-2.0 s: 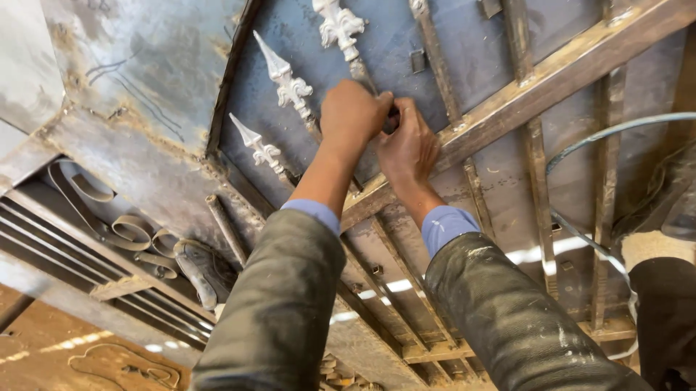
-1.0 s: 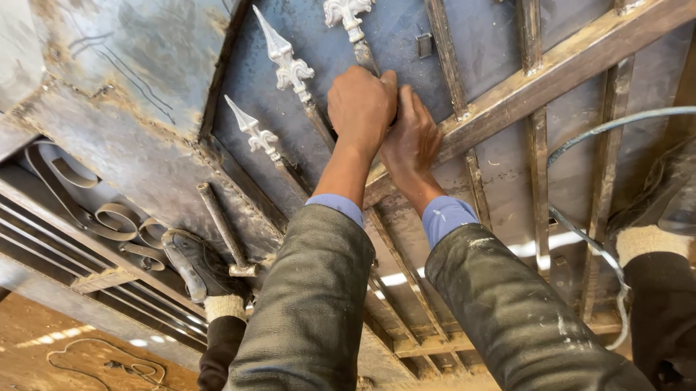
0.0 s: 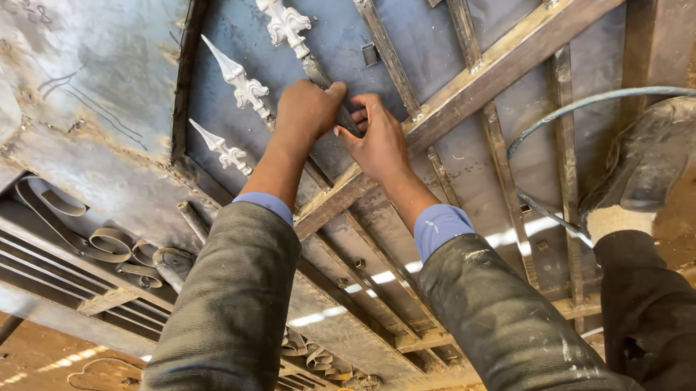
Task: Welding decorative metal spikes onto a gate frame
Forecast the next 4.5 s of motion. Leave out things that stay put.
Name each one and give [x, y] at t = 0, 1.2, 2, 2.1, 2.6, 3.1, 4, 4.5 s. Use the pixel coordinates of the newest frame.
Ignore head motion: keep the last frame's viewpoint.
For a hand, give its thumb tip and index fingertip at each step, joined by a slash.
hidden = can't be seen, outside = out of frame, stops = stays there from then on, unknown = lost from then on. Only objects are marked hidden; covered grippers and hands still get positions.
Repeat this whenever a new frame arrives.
small square metal clip: [355, 117] [355, 119] [342, 111] [345, 110] [346, 105] hidden hidden hidden
left hand: [341, 106]/[335, 111] [346, 97]/[333, 116] [331, 74]/[319, 106] [331, 72]/[322, 105] [334, 77]/[327, 105] [326, 211]/[337, 251] outside/[382, 386] outside
right hand: [340, 132]/[354, 108] [336, 129]/[343, 113] [341, 111]/[345, 102] [340, 111]/[343, 97] [337, 106]/[336, 94] [403, 263]/[408, 243] outside outside

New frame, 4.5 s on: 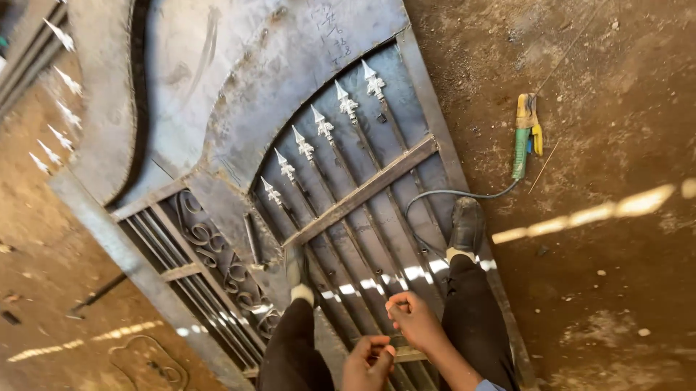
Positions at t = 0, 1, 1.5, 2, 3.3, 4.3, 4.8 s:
left hand: [389, 346]/[387, 341] [285, 296]/[294, 294] [317, 243]/[323, 236] [381, 242]/[384, 242] [346, 178]/[341, 164] [352, 163]/[344, 165] [354, 169]/[347, 170]
right hand: [391, 306]/[391, 306] [317, 319]/[315, 307] [399, 285]/[402, 285] [445, 286]/[445, 287] [315, 122]/[325, 129] stops

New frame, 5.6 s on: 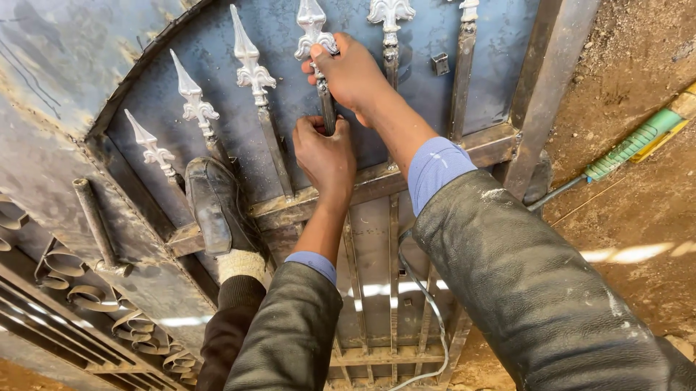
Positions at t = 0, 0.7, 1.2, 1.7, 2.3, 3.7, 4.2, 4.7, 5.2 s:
small square metal clip: [321, 128] [322, 125] hidden hidden hidden hidden [356, 120] hidden hidden
left hand: [337, 124]/[324, 125] [340, 125]/[323, 124] [339, 127]/[325, 123] [337, 125]/[323, 121] [341, 121]/[328, 124] [348, 116]/[324, 120] [339, 106]/[329, 111] [325, 94]/[322, 110] [327, 94]/[323, 107]
right hand: [315, 47]/[340, 34] [316, 52]/[327, 54] [317, 54]/[335, 49] [321, 54]/[336, 53] [319, 54]/[343, 50] [346, 64]/[346, 71] [342, 70]/[360, 62] [306, 57]/[358, 28] [304, 52]/[341, 45]

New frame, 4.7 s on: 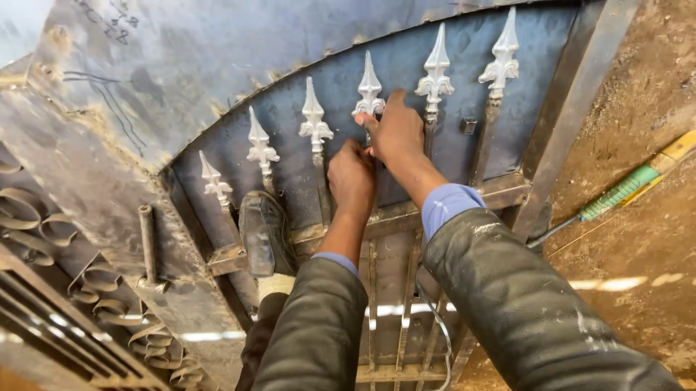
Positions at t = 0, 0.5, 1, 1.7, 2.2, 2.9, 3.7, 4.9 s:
small square metal clip: hidden hidden hidden [382, 158] [379, 161] [373, 171] [379, 176] hidden
left hand: [371, 147]/[365, 159] [371, 146]/[366, 155] [373, 146]/[367, 148] [366, 149]/[370, 155] [372, 153]/[372, 159] [368, 159]/[360, 157] [373, 164]/[355, 164] [372, 165]/[356, 164]
right hand: [356, 116]/[398, 94] [357, 114]/[386, 109] [355, 118]/[383, 118] [385, 166]/[390, 161] [381, 166]/[380, 165] [376, 181]/[373, 163] [388, 185]/[382, 173] [448, 158]/[444, 149]

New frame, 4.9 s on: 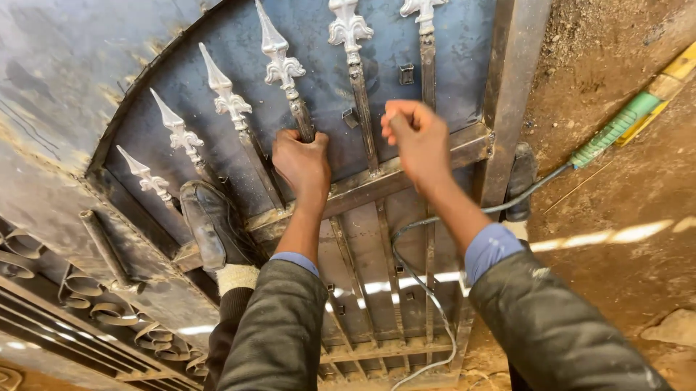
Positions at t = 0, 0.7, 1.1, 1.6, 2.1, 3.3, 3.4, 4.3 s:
left hand: [319, 139]/[301, 140] [348, 125]/[343, 112] [353, 121]/[355, 107] [349, 133]/[348, 113] [381, 121]/[360, 107] [378, 135]/[361, 132] [377, 128]/[359, 129] [356, 138]/[354, 98]
right hand: [391, 119]/[387, 109] [341, 26]/[350, 32] [340, 27]/[350, 35] [346, 32]/[347, 26] [342, 29]/[353, 43] [342, 35]/[356, 58] [344, 31]/[359, 55] [345, 29]/[366, 52]

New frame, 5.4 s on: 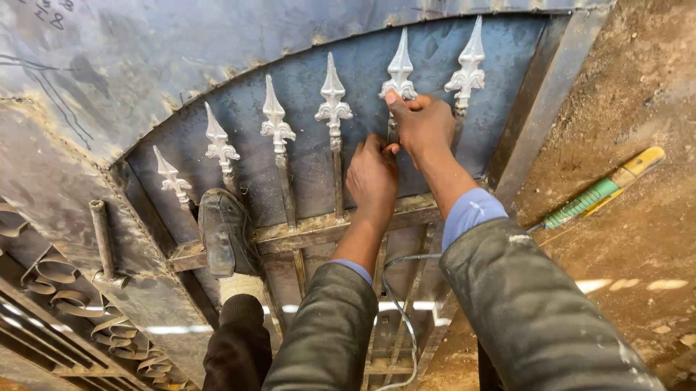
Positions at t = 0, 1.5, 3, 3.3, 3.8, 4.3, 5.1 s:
left hand: [396, 146]/[385, 156] [379, 164]/[375, 160] [402, 157]/[385, 158] [402, 158]/[383, 160] [398, 162]/[385, 163] [399, 168]/[384, 163] [406, 165]/[388, 158]
right hand: [387, 103]/[400, 117] [386, 118]/[396, 122] [388, 121]/[396, 120] [386, 122]/[397, 121] [387, 122]/[395, 121] [387, 123]/[398, 122] [448, 141]/[450, 129]

